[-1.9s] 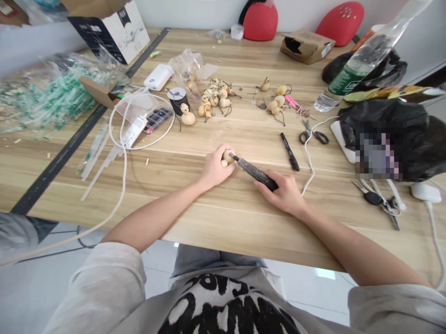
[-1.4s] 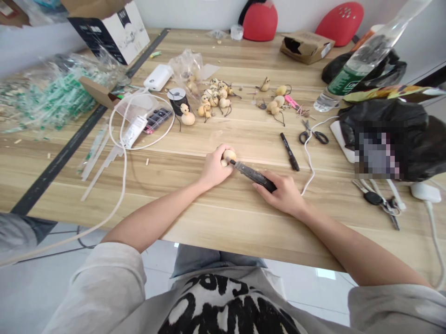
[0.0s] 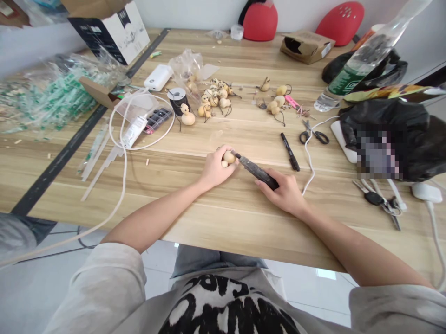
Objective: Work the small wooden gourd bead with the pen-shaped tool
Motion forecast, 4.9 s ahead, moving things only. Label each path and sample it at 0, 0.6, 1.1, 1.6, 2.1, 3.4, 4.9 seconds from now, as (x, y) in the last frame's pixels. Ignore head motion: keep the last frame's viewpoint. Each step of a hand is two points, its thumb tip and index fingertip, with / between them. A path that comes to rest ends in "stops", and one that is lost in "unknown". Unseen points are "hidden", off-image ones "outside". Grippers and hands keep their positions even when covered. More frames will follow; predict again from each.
left hand: (236, 163)/(235, 157) (235, 163)/(235, 157) (234, 163)/(235, 157) (234, 164)/(235, 157) (237, 164)/(235, 156) (229, 163)/(234, 161) (226, 164)/(233, 159)

